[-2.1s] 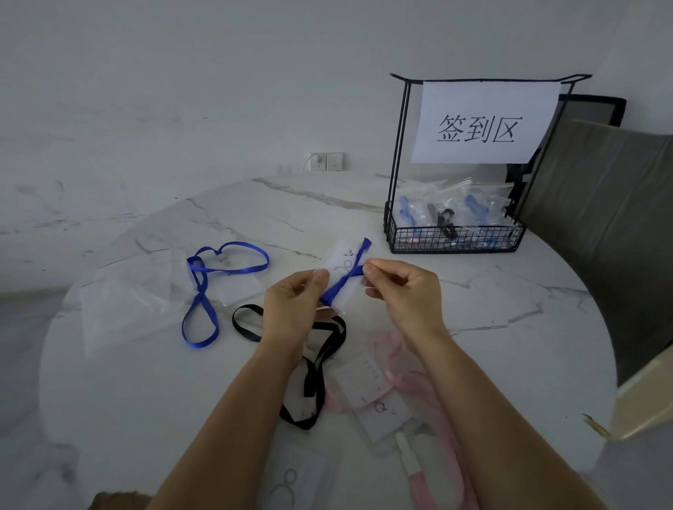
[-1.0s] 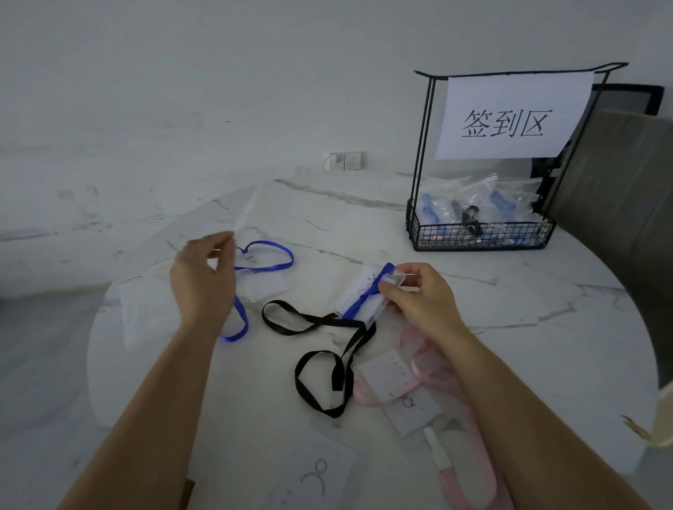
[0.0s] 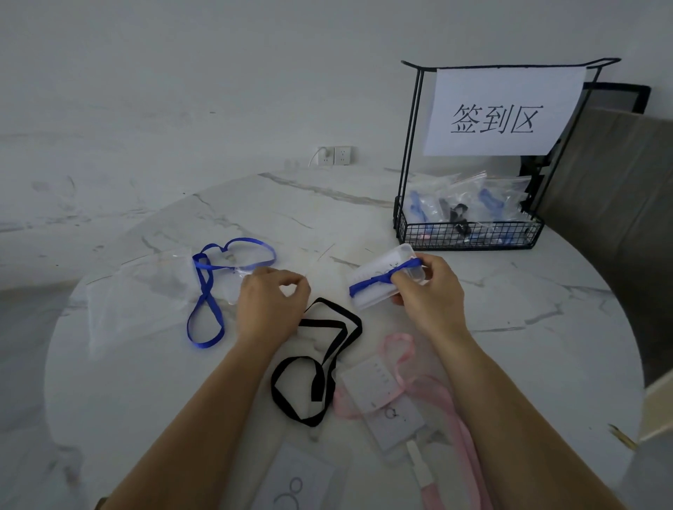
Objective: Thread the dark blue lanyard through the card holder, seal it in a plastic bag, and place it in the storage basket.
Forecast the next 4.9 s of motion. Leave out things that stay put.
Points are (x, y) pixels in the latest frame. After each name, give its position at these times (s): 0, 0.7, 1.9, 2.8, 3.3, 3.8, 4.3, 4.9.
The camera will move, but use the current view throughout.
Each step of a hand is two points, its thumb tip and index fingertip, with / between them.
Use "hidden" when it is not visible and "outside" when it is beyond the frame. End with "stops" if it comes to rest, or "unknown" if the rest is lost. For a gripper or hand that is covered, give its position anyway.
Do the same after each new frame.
card holder with dark blue lanyard: (384, 278) (358, 280) (356, 273) (353, 272) (348, 278) (334, 295) (320, 300) (344, 327)
clear zip bag with red line: (289, 284) (293, 272) (279, 261) (302, 272) (316, 281) (312, 299) (324, 291) (342, 303)
left hand: (301, 276)/(300, 277) (302, 273)/(304, 267) (319, 285)/(325, 283) (276, 251)/(275, 237) (285, 254)/(295, 259) (254, 242)/(318, 270) (265, 244)/(324, 274) (336, 306)/(345, 293)
right hand: (398, 270)/(409, 254) (372, 278)/(382, 264) (365, 278)/(387, 273) (369, 276)/(378, 269) (368, 272)/(375, 267) (360, 280)/(364, 270) (380, 248)/(357, 270) (386, 254)/(398, 230)

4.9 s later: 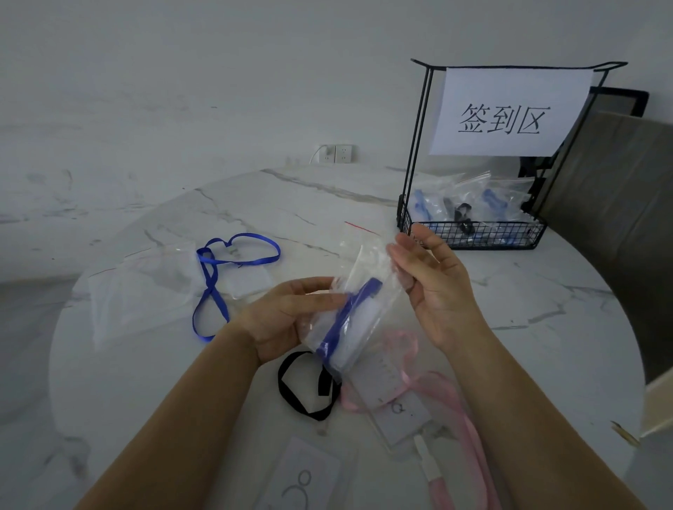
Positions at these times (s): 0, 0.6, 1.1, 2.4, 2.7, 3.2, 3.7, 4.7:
card holder with dark blue lanyard: (351, 322) (372, 313) (371, 334) (353, 347) (361, 345) (362, 348) stops
clear zip bag with red line: (352, 298) (365, 290) (360, 314) (354, 331) (355, 331) (356, 336) stops
left hand: (344, 301)/(352, 289) (349, 283)/(359, 286) (331, 257)/(342, 258) (326, 263)/(332, 268) (345, 268)/(347, 268) (344, 277)/(350, 275) (348, 279)/(354, 278) (343, 274)/(347, 277)
right hand: (394, 250)/(406, 226) (396, 246)/(391, 243) (380, 265)/(382, 245) (367, 274)/(379, 248) (365, 274)/(361, 274) (359, 284)/(361, 285) (361, 283)/(363, 287) (359, 284)/(356, 283)

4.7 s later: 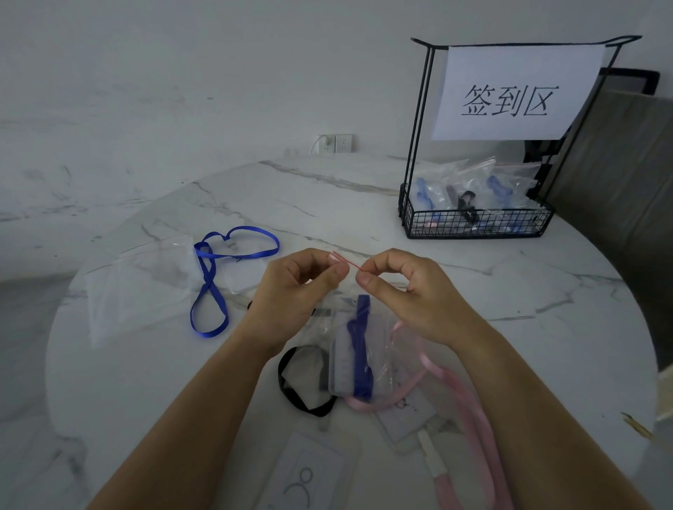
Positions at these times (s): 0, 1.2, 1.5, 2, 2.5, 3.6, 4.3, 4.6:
card holder with dark blue lanyard: (360, 347) (352, 347) (347, 344) (348, 342) (354, 344) (357, 345) (376, 263) (414, 254)
clear zip bag with red line: (355, 332) (347, 329) (340, 324) (340, 322) (344, 325) (350, 321) (363, 248) (400, 237)
left hand: (342, 266)/(347, 269) (343, 267)/(332, 250) (328, 256)/(314, 240) (333, 259)/(322, 244) (336, 258)/(331, 250) (319, 247)/(330, 250) (300, 206)/(315, 207) (351, 190)/(359, 194)
right hand: (359, 276)/(356, 276) (362, 273)/(359, 274) (369, 265)/(369, 268) (368, 265)/(369, 259) (366, 262)/(364, 263) (387, 250)/(398, 272) (389, 245)/(381, 247) (413, 233)/(421, 240)

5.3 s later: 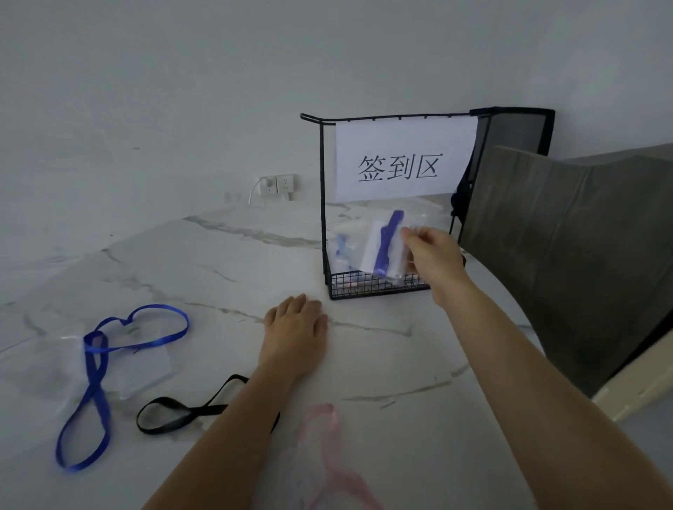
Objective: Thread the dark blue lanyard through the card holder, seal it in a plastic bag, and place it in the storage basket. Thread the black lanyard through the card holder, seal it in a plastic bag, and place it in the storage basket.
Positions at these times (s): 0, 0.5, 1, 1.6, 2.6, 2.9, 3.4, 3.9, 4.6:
card holder with dark blue lanyard: (386, 245) (347, 252) stops
clear zip bag with red line: (386, 238) (351, 242) stops
card holder with black lanyard: (200, 410) (200, 410) (200, 410) (200, 410) (254, 422) (249, 409) (204, 364) (177, 378) (236, 372)
left hand: (322, 313)/(320, 300) (315, 309)/(319, 300) (284, 302)/(298, 305) (189, 355)/(213, 361) (231, 457)/(223, 427) (240, 482)/(220, 402) (145, 387)/(155, 406) (138, 391)/(146, 408) (197, 389)/(224, 381)
right hand: (404, 230)/(398, 238) (352, 245)/(359, 254) (351, 248)/(370, 242) (319, 349)/(314, 344) (284, 351)/(289, 357) (277, 353)/(282, 367) (371, 350)/(370, 318) (313, 313)/(332, 359) (275, 311)/(238, 373)

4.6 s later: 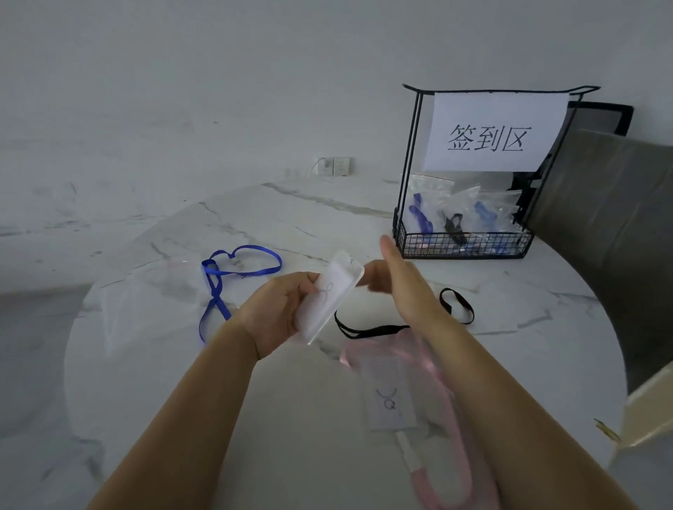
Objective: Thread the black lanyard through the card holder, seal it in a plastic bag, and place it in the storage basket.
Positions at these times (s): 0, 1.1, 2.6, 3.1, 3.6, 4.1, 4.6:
card holder with black lanyard: (329, 297) (287, 258) (313, 269) (308, 309) (308, 272) (277, 272) (335, 290)
left hand: (317, 292)/(334, 291) (287, 266)/(280, 264) (294, 273)/(301, 269) (299, 289)/(312, 278) (296, 271)/(310, 262) (278, 274)/(278, 271) (320, 287)/(323, 270)
right hand: (381, 239)/(348, 284) (335, 298)/(328, 326) (344, 294)/(330, 302) (419, 252)/(403, 259) (383, 279)/(373, 284) (336, 317)/(328, 319) (358, 281)/(352, 272)

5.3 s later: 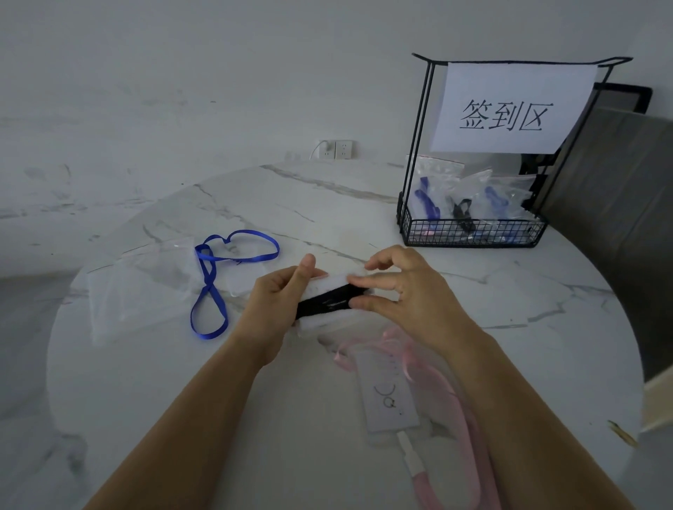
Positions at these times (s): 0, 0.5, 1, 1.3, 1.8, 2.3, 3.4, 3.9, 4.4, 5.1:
card holder with black lanyard: (330, 302) (321, 313) (325, 300) (335, 288) (328, 280) (334, 301) (381, 275) (384, 275) (361, 278) (354, 290)
clear zip bag with red line: (145, 286) (145, 286) (145, 286) (145, 286) (145, 286) (142, 286) (294, 332) (292, 305) (279, 268) (297, 271)
left hand: (310, 256)/(329, 276) (307, 259)/(327, 288) (312, 261)/(324, 288) (317, 268)/(321, 272) (299, 266)/(302, 264) (194, 254)/(190, 257) (312, 280)/(311, 277) (321, 323)/(314, 318) (303, 287)/(305, 270) (299, 273)/(290, 262)
right hand: (352, 301)/(348, 276) (342, 303)/(352, 302) (346, 297)/(347, 287) (356, 283)/(357, 275) (353, 271)/(359, 262) (354, 289)/(351, 287) (391, 270)/(396, 255) (395, 271)/(397, 263) (365, 272)/(360, 273) (362, 283)/(361, 284)

